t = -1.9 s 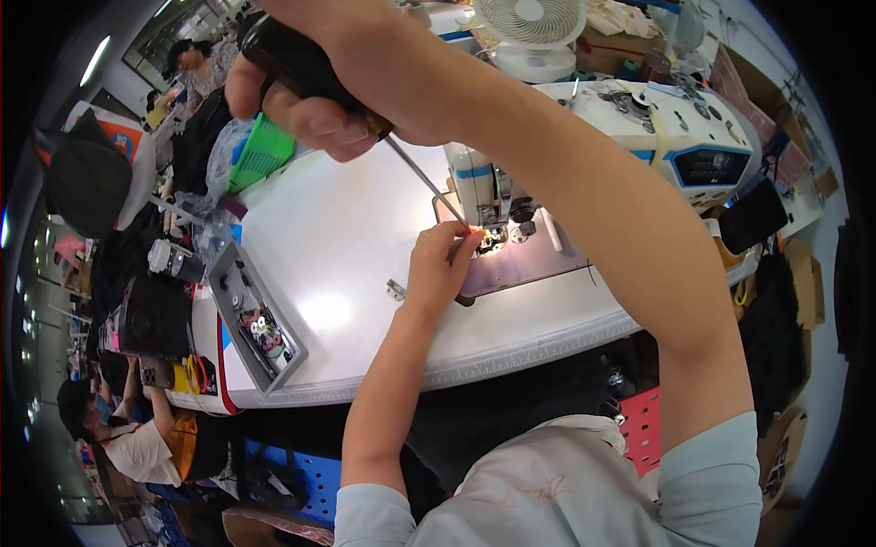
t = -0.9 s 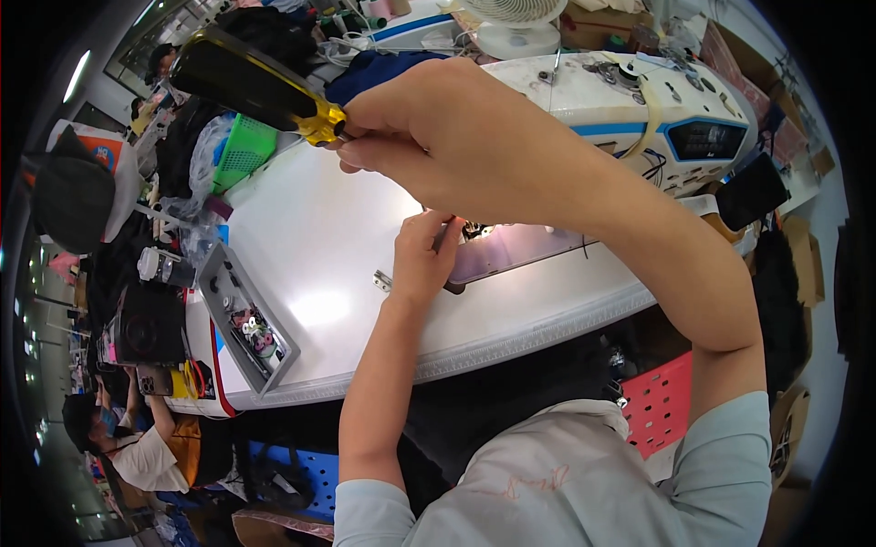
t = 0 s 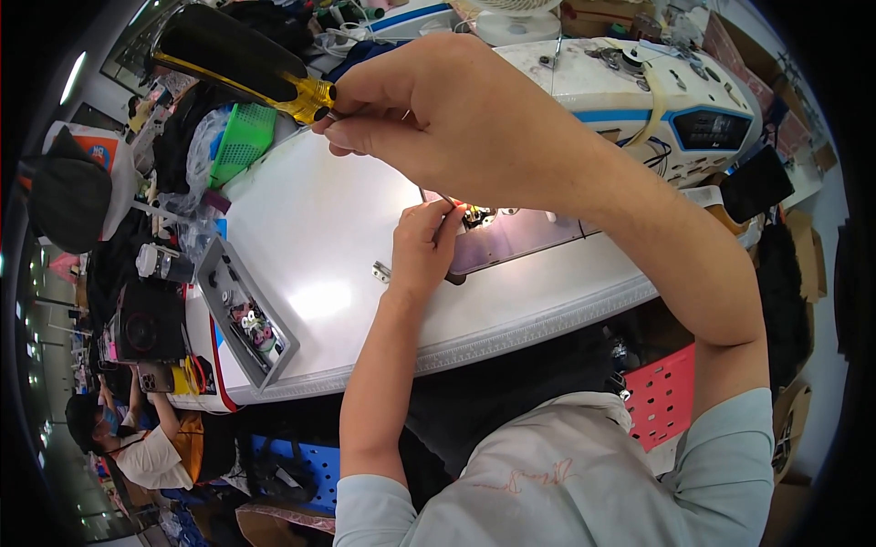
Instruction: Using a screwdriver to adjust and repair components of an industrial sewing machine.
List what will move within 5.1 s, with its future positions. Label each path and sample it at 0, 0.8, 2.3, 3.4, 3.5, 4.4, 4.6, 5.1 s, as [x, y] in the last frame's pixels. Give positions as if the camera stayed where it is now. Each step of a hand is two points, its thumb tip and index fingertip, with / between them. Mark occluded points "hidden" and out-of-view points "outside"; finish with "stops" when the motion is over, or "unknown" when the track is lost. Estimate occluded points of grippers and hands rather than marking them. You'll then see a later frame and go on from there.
long screwdriver with black and yellow handle: [312, 101] [310, 99] [321, 103] [387, 43] [462, 7] [661, 218] [582, 282] [657, 229]
left hand: [460, 212]/[456, 212] [461, 213]/[459, 210] [456, 220]/[452, 209] [474, 213]/[464, 211] [473, 209]/[464, 206] [431, 201]/[422, 198] [364, 233]/[357, 223] [335, 253]/[336, 250]
right hand: [349, 125]/[356, 129] [339, 136]/[349, 110] [364, 149]/[383, 136] [378, 88]/[326, 56] [424, 59]/[353, 19] [638, 235]/[626, 197] [642, 227]/[628, 193] [614, 259]/[595, 222]

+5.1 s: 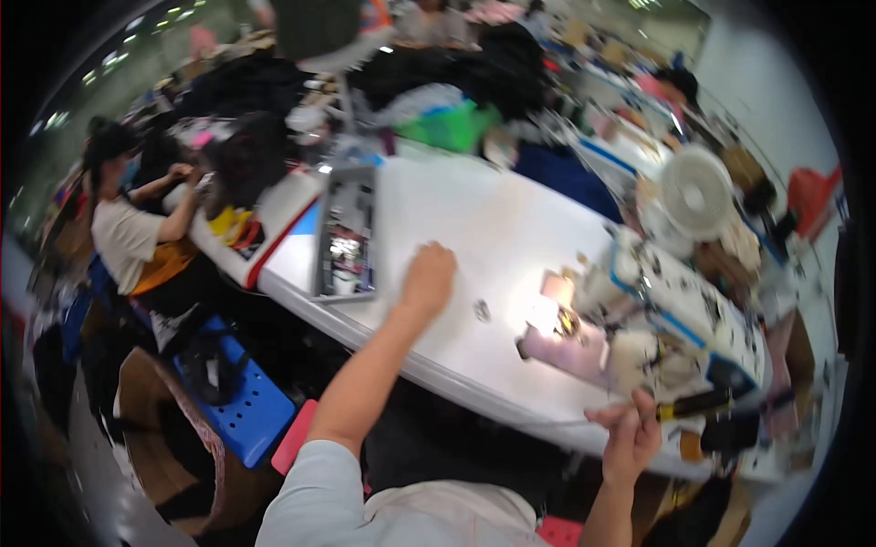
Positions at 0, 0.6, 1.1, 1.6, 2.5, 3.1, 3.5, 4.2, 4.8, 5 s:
long screwdriver with black and yellow handle: [664, 412] [716, 327] [582, 200] [567, 205] [584, 184] [604, 259] [615, 244] [619, 254] [631, 246] [609, 223]
left hand: [445, 267]/[446, 266] [518, 319]/[515, 311] [542, 312]/[553, 306] [548, 312]/[554, 309] [551, 317]/[557, 311] [569, 327]/[566, 320] [571, 327]/[570, 320] [570, 327]/[568, 322] [565, 329]/[571, 326] [554, 324]/[567, 317]
right hand: [630, 413]/[633, 386] [669, 331]/[668, 284] [571, 212]/[584, 159] [527, 189]/[543, 213] [542, 187]/[566, 210] [632, 164]/[620, 210] [645, 153]/[630, 182] [673, 182]/[661, 216] [661, 140]/[657, 180] [657, 121]/[632, 170]

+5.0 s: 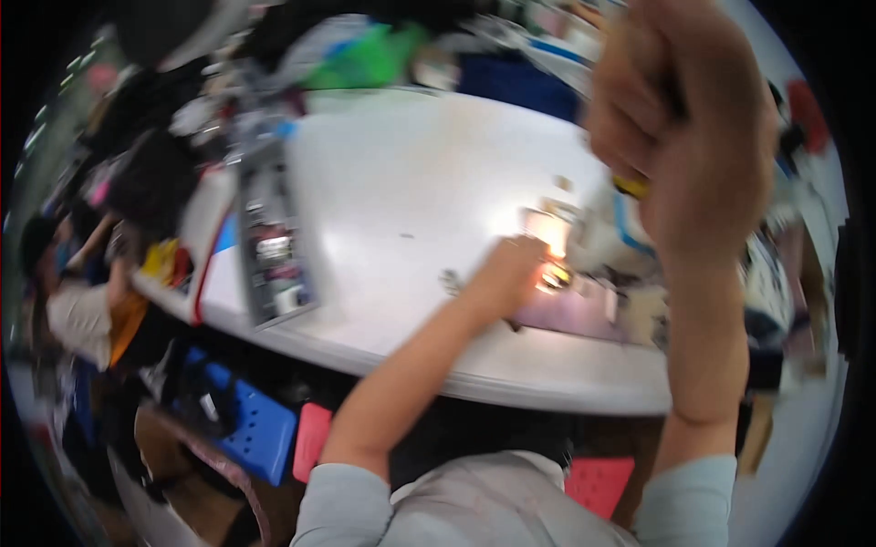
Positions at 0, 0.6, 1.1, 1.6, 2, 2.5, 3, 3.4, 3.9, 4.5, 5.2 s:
long screwdriver with black and yellow handle: [631, 183] [623, 171] [646, 179] [640, 191] [649, 187] [638, 199] [693, 160] [665, 249] [673, 257] [635, 145] [605, 163]
left hand: [543, 272]/[556, 261] [534, 265]/[547, 253] [570, 271]/[571, 265] [564, 267]/[562, 267] [559, 273]/[559, 275] [562, 258]/[553, 258] [540, 260]/[542, 254] [544, 262]/[544, 244] [542, 262]/[536, 249] [544, 263]/[538, 260] [539, 261]/[531, 259]
right hand: outside/[661, 80] outside/[652, 84] [686, 29]/[687, 95] [694, 52]/[683, 129] [710, 66]/[697, 125] [678, 51]/[688, 137] [686, 31]/[659, 145] outside/[652, 173] unknown

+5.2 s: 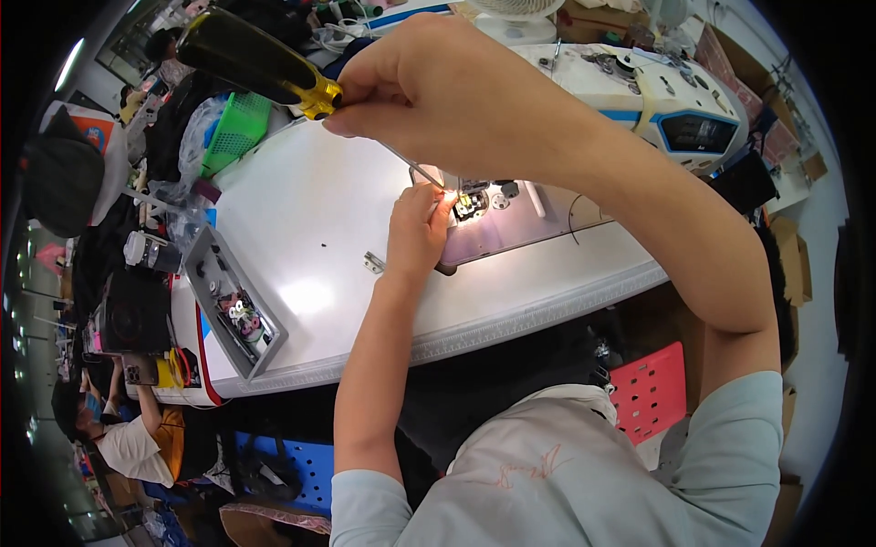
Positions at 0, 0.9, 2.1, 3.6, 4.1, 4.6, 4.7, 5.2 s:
long screwdriver with black and yellow handle: [319, 97] [319, 97] [309, 103] [376, 112] [388, 89] [378, 106] stops
left hand: [448, 199]/[440, 201] [446, 205]/[447, 193] [453, 198]/[448, 196] [467, 200]/[456, 203] [470, 194]/[463, 192] [466, 200]/[460, 195] stops
right hand: [346, 108]/[371, 112] [377, 122]/[400, 124] [345, 108]/[370, 83] [378, 143]/[395, 132] [391, 121]/[400, 104] [389, 134]/[384, 120] [381, 133]/[386, 123] [389, 128]/[394, 118]

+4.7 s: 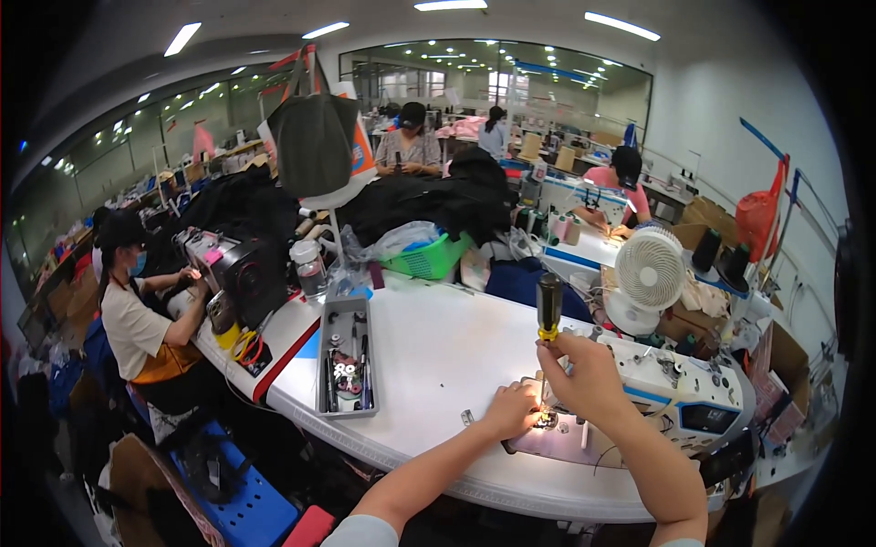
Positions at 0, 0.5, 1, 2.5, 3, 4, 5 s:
long screwdriver with black and yellow handle: [547, 334] [548, 334] [550, 336] [561, 338] [683, 361] [637, 498] [569, 440]
left hand: [537, 415]/[534, 410] [539, 416]/[531, 412] [538, 417]/[532, 412] [537, 413]/[532, 407] [519, 400]/[517, 394] [411, 400]/[408, 393] [427, 416]/[419, 393]
right hand: [546, 353]/[548, 348] [548, 352]/[551, 347] [541, 355]/[543, 353] [560, 359]/[545, 339] [631, 368]/[636, 332] [600, 508]/[610, 484] [566, 444]/[556, 422]

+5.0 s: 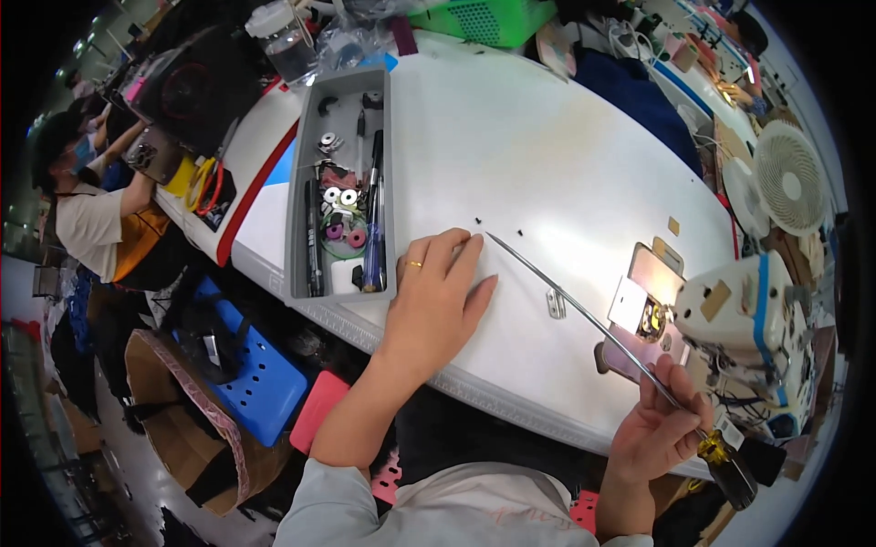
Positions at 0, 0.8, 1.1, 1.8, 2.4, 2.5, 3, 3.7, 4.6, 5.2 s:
long screwdriver with black and yellow handle: [695, 431] [684, 385] [692, 389] [694, 402] [691, 412] [694, 428] [678, 532] [703, 462] [699, 467] [704, 471]
small dark screw: [478, 220] [478, 220] [478, 220] [484, 221] [484, 241] [484, 243] [486, 252] stops
left hand: [487, 285]/[477, 242] [487, 287]/[477, 234] [486, 289]/[476, 234] [485, 283]/[475, 232] [477, 250]/[479, 229] [473, 244]/[473, 234] [467, 234]/[461, 210] [617, 320]/[607, 309] [595, 343]/[617, 314] [553, 378]/[566, 355]
right hand: [687, 428]/[692, 390] [699, 418]/[706, 378] [695, 409]/[698, 370] [680, 402]/[681, 362] [662, 389]/[669, 361] [660, 410]/[667, 370] [658, 525]/[679, 506] [706, 448]/[711, 424] [701, 456]/[706, 433] [709, 461]/[710, 437]

